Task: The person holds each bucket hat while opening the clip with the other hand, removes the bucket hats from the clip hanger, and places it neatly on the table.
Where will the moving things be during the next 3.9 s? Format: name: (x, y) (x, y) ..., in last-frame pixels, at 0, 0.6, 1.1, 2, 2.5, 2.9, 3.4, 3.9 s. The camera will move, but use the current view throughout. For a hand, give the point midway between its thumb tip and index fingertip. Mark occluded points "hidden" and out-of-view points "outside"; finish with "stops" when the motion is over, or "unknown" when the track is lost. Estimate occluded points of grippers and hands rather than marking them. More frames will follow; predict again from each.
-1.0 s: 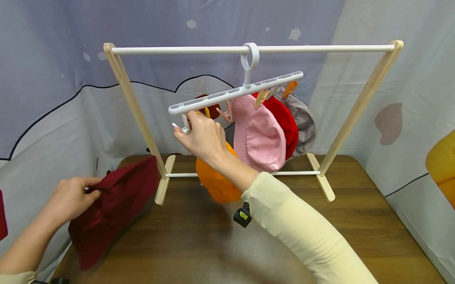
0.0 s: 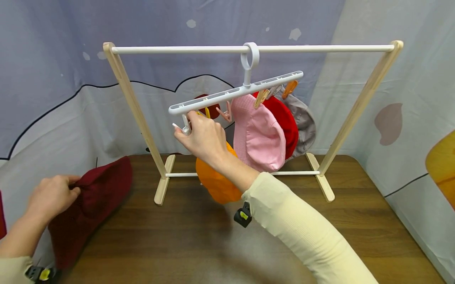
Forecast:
maroon bucket hat: (91, 207) (103, 206) (114, 203) (109, 199) (106, 205) (108, 209) (111, 212) (113, 217)
left hand: (82, 183) (101, 190) (114, 193) (131, 206) (140, 209) (144, 209) (147, 210) (149, 213)

